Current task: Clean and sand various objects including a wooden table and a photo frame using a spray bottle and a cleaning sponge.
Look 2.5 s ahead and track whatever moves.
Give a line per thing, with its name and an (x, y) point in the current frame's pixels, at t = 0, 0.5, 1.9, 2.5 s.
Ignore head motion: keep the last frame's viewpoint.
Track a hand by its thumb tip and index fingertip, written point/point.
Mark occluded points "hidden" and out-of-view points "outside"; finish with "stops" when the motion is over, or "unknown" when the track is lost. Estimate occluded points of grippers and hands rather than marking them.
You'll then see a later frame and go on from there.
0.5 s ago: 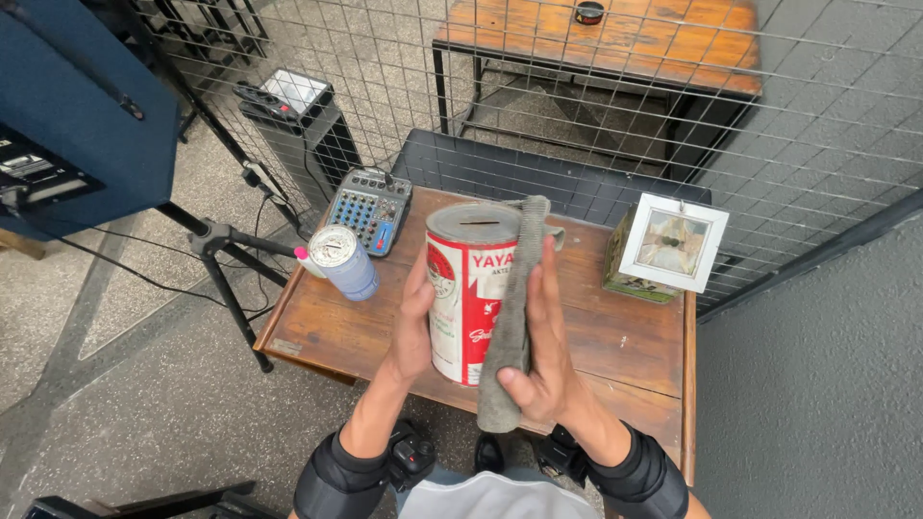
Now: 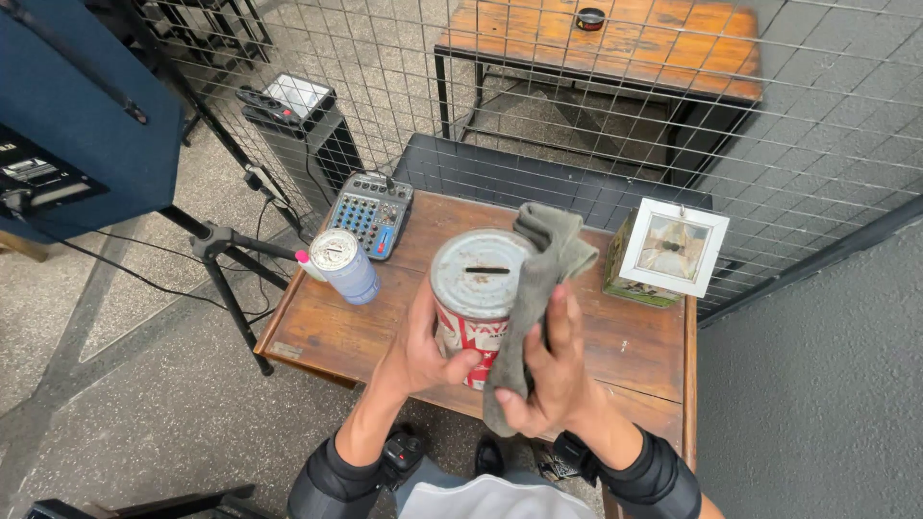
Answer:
red and white tin can: (477, 306) (461, 295) (466, 274) (500, 286)
gray cleaning cloth: (534, 296) (498, 276) (522, 257) (542, 272)
left hand: (478, 355)/(461, 260) (474, 332)/(444, 241) (500, 295)/(461, 246) (521, 311)/(480, 241)
right hand: (503, 387)/(531, 321) (527, 349)/(488, 285) (523, 333)/(503, 286) (554, 330)/(541, 293)

